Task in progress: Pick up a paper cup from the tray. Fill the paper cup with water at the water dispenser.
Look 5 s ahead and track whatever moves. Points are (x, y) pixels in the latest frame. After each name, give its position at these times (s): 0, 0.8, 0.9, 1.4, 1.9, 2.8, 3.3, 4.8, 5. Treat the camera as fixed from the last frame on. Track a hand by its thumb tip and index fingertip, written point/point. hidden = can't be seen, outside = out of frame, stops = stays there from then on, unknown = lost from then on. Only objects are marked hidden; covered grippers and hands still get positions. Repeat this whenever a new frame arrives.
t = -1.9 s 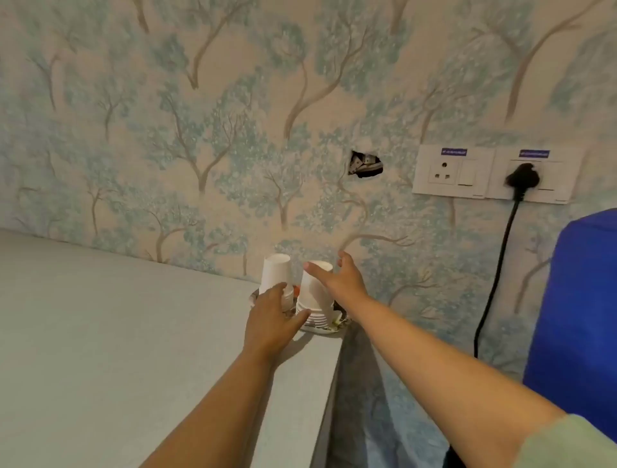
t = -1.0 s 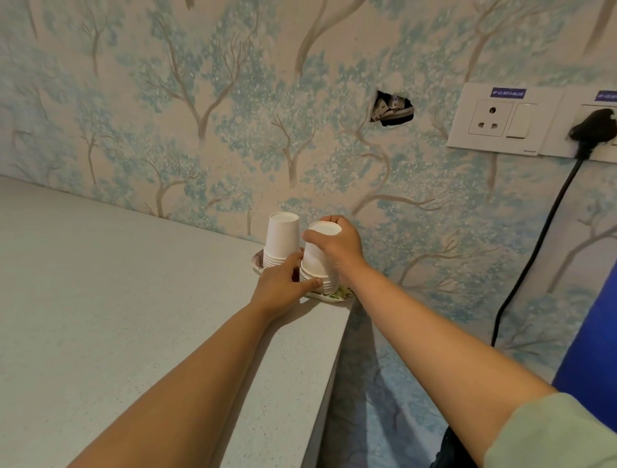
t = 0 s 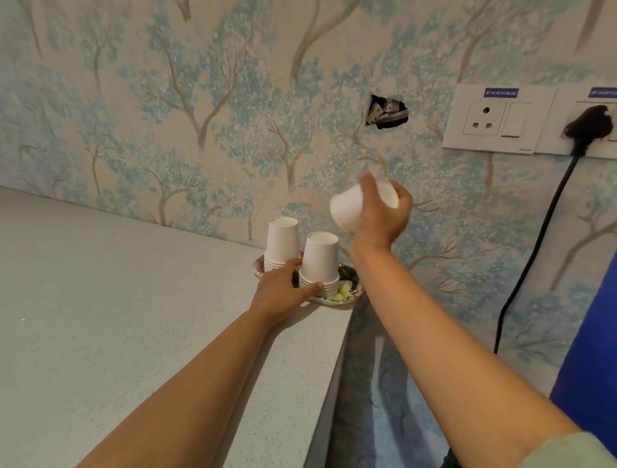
white paper cup: (362, 205) (301, 324) (283, 359) hidden hidden hidden outside outside outside
left hand: (322, 282)/(306, 260) (273, 309)/(285, 304) (267, 344)/(271, 325) unknown
right hand: (359, 174)/(382, 182) (303, 332)/(326, 304) (280, 372)/(309, 336) outside unknown

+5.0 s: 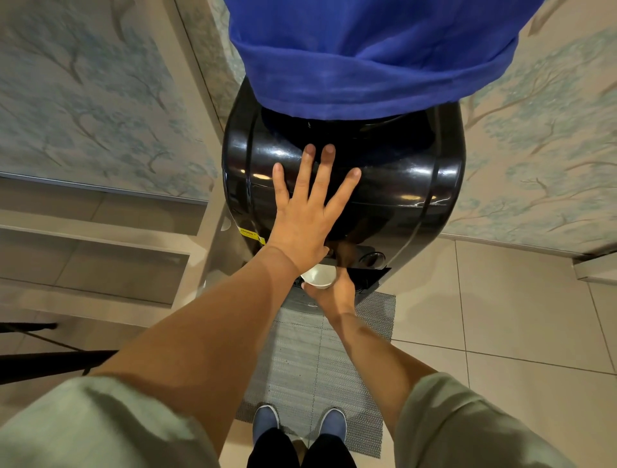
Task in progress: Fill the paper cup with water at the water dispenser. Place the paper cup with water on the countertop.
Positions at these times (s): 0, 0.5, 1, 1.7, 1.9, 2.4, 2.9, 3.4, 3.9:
white paper cup: (319, 276) (320, 278) (321, 278) (321, 279) (322, 279) (322, 286) (329, 322) (279, 357) (103, 354)
left hand: (323, 245)/(348, 163) (324, 242)/(349, 163) (321, 240)/(348, 164) (321, 241)/(348, 164) (323, 242)/(349, 164) (329, 249)/(353, 163) (331, 259)/(353, 162) (229, 340)/(285, 346) (27, 326)/(162, 315)
right hand: (302, 283)/(323, 265) (303, 285)/(326, 269) (305, 283)/(326, 271) (305, 285)/(326, 273) (306, 287)/(326, 276) (305, 294)/(327, 274) (311, 332)/(334, 306) (255, 389)/(276, 333) (44, 431)/(72, 310)

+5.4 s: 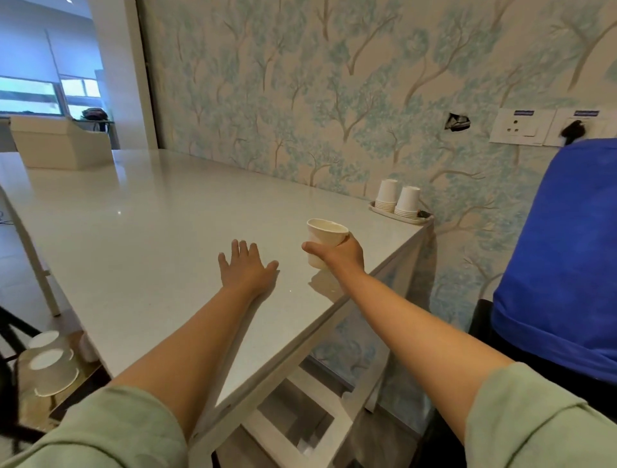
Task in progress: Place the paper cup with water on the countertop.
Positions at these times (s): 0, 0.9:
white paper cup: (326, 242) (295, 241)
right hand: (303, 242)/(327, 230) (274, 246)/(300, 228)

